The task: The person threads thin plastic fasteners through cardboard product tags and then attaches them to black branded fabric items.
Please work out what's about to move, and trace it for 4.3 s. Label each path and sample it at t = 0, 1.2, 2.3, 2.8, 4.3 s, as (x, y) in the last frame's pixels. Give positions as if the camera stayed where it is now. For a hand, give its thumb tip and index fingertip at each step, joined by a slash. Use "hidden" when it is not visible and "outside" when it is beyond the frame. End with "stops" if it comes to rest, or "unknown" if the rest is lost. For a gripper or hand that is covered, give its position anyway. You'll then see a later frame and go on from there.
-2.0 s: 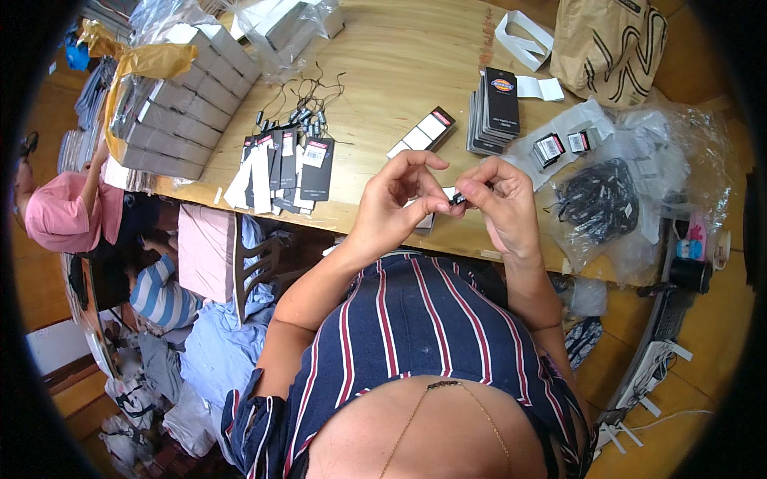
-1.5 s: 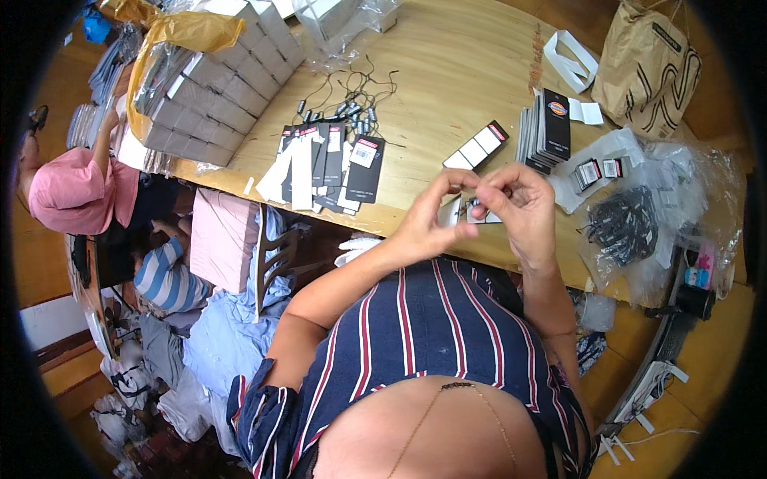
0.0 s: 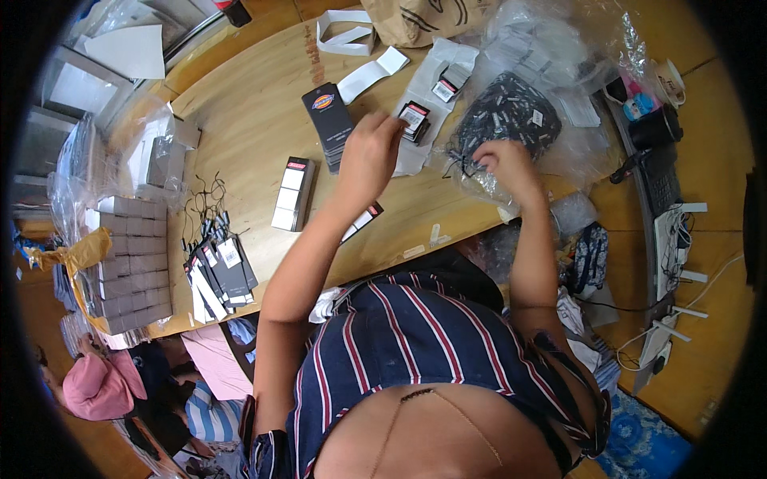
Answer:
small barcode tag: (412, 119) (384, 136) (352, 254) (352, 245) (310, 269)
black string fastener: hidden (433, 189) (420, 198) (408, 196) (315, 233)
left hand: (401, 137)/(404, 127) (372, 122)/(376, 121) (348, 232)/(361, 233) (353, 222)/(359, 225) (303, 254)/(305, 252)
right hand: (483, 154)/(480, 151) (402, 239)/(396, 230) (366, 268)/(363, 264) (434, 187)/(428, 183) (402, 187)/(394, 182)

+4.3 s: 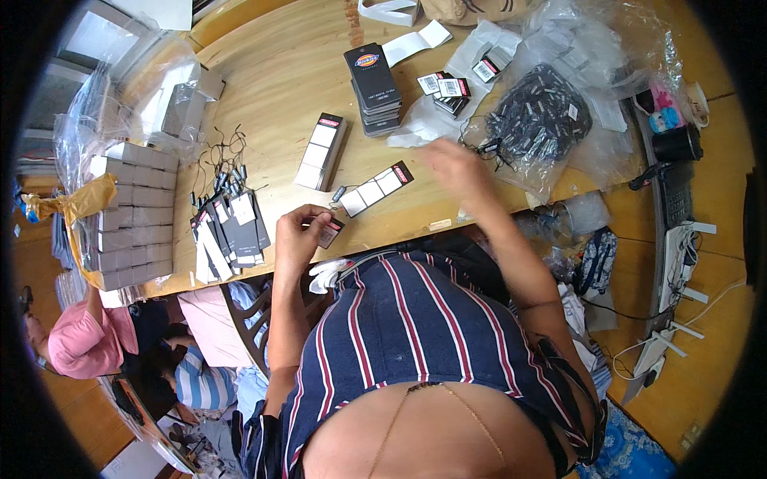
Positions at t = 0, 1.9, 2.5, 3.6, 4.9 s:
small barcode tag: (330, 232) (373, 184) (358, 195) (392, 160) (425, 171)
black string fastener: (338, 195) hidden hidden hidden (452, 159)
left hand: (323, 216)/(325, 215) (371, 168)/(370, 155) (362, 178)/(356, 164) (388, 164)/(383, 156) (358, 62)/(349, 41)
right hand: (437, 158)/(428, 151) (404, 170)/(416, 163) (405, 151)/(408, 148) (403, 161)/(409, 160) (431, 170)/(440, 163)

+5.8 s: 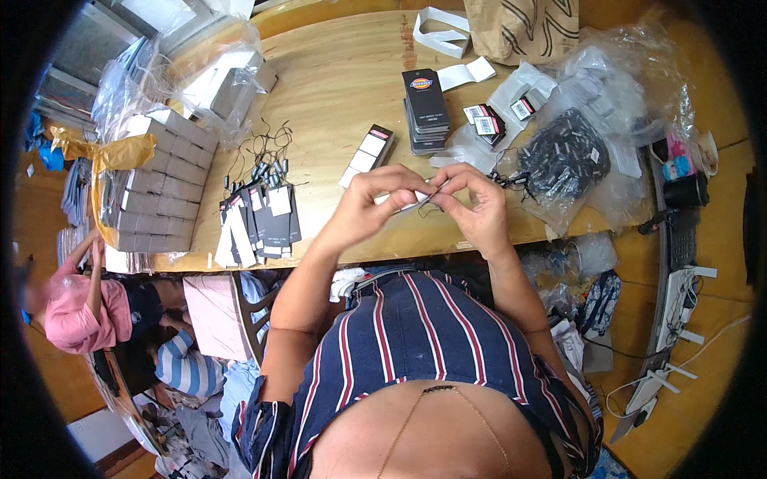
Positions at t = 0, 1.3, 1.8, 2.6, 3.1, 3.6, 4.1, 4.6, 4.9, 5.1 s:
black branded hang tag: (413, 201) (401, 195) (398, 210) (375, 223) (383, 222) (374, 230) (380, 232) (344, 248) (304, 243) (324, 224)
small barcode tag: (424, 198) (403, 199) (400, 207) (376, 219) (369, 218) (363, 218) (348, 232) (334, 245) (294, 252) (325, 226)
black string fastener: (429, 208) (408, 213) (403, 226) hidden hidden hidden hidden hidden (319, 231) (332, 212)
left hand: (415, 187)/(421, 185) (386, 204)/(388, 193) (382, 221)/(384, 210) (370, 226)/(373, 218) (371, 208)/(372, 207) (303, 203)/(309, 203) (285, 227)/(293, 226) (287, 243)/(291, 242) (267, 237)/(270, 229) (268, 228)/(270, 214)
right hand: (434, 198)/(446, 194) (408, 199)/(417, 191) (402, 216)/(410, 209) (386, 227)/(392, 216) (380, 214)/(384, 180) (361, 195)/(356, 184) (349, 215)/(347, 208) (342, 221)/(339, 215) (344, 221)/(345, 210) (355, 209)/(352, 206)

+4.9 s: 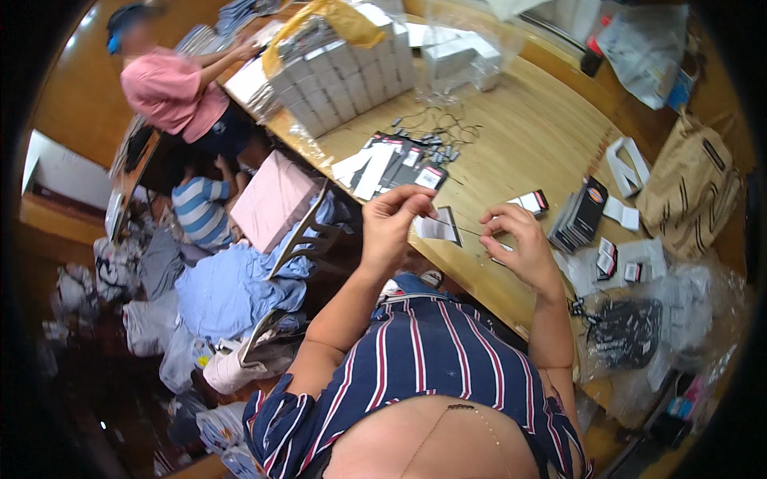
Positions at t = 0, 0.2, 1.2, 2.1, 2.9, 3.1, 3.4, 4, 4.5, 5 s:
black branded hang tag: (441, 226) (471, 228) (537, 233) (525, 244) (517, 250) (513, 246) (500, 221) (412, 165) (409, 180) (409, 180)
black branded hang tag: (588, 208) (588, 208) (588, 208) (588, 208) (588, 208) (588, 208) (588, 208) (588, 208) (588, 208) (575, 196)
small barcode tag: (433, 226) (475, 231) hidden hidden hidden hidden hidden hidden (418, 172) (418, 172)
black string fastener: (465, 231) (487, 228) (529, 234) (527, 237) (521, 242) (519, 236) (503, 208) (454, 127) hidden hidden
left hand: (427, 197)/(432, 194) (436, 192)/(444, 184) (514, 235)/(501, 212) (511, 236)/(503, 223) (511, 236)/(497, 210) (512, 232)/(497, 206) (498, 225)/(495, 202) (432, 161)/(433, 143) (556, 269)/(555, 264) (574, 202)/(586, 165)
right hand: (485, 240)/(492, 233) (502, 240)/(500, 236) (542, 235)/(536, 225) (538, 229)/(531, 227) (532, 230)/(522, 229) (531, 226)/(522, 225) (509, 205)/(504, 203) (483, 125)/(480, 115) (615, 322)/(617, 318) (592, 313)/(593, 308)

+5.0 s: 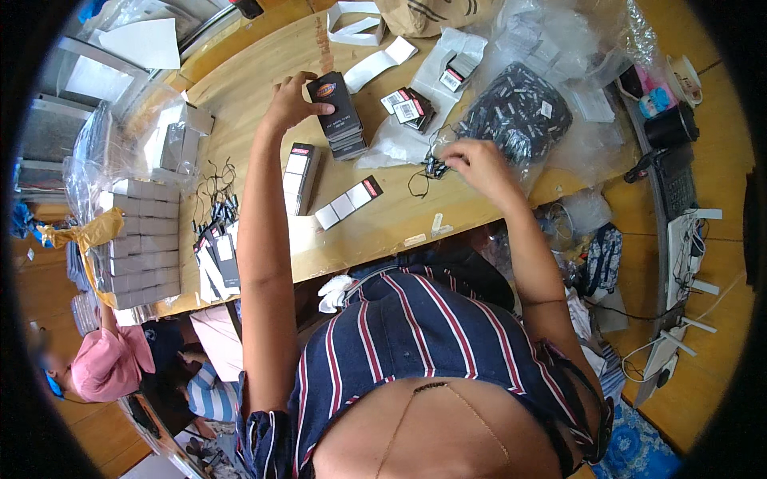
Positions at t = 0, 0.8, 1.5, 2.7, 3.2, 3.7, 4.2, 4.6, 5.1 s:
black branded hang tag: (334, 103) (315, 118) (367, 205) (373, 238) (373, 230) (373, 209) (374, 219) (361, 214) (363, 210)
small barcode tag: hidden hidden hidden (406, 111) (406, 111) (409, 111) (379, 190) (356, 194) (360, 200)
black string fastener: (431, 168) (430, 168) (384, 157) hidden hidden hidden hidden hidden hidden
left hand: (332, 111)/(312, 75) (298, 101)/(307, 92) (353, 186)/(369, 183) (373, 232)/(372, 226) (372, 219)/(375, 216) (372, 192)/(364, 193) (370, 193)/(372, 188) (361, 195)/(356, 184) (362, 206)/(360, 188)
right hand: (454, 156)/(451, 151) (430, 193)/(430, 189) (452, 83)/(445, 79) (376, 207)/(362, 196) (385, 209)/(378, 203) (420, 108)/(431, 105) (394, 173)/(399, 169) (384, 185)/(387, 181) (376, 194)/(382, 191)

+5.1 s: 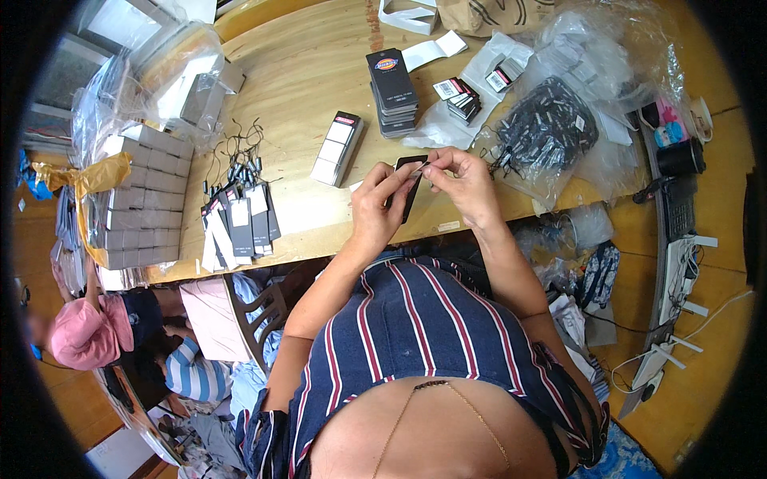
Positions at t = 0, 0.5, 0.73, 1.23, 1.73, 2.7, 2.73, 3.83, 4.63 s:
black branded hang tag: (410, 187) (417, 193) (417, 178) (419, 173) (422, 188) (403, 203) (402, 204) (395, 201) (397, 211)
long white tag with red stripe: (336, 146) (336, 146) (336, 146) (336, 146) (336, 146) (336, 149) (336, 150) (383, 162) (389, 184)
left hand: (410, 182)/(413, 163) (399, 181)/(396, 152) (404, 188)/(412, 163) (414, 189)/(422, 178) (421, 172)/(421, 159) (341, 124)/(332, 122) (340, 124)/(332, 123) (378, 164)/(381, 151) (377, 165)/(380, 165)
right hand: (424, 173)/(431, 171) (431, 171)/(441, 168) (434, 173)/(444, 168) (432, 178)/(441, 173) (434, 181)/(432, 157) (415, 161)/(415, 159) (414, 160)/(414, 159) (396, 157)/(403, 157) (406, 186)/(406, 158)

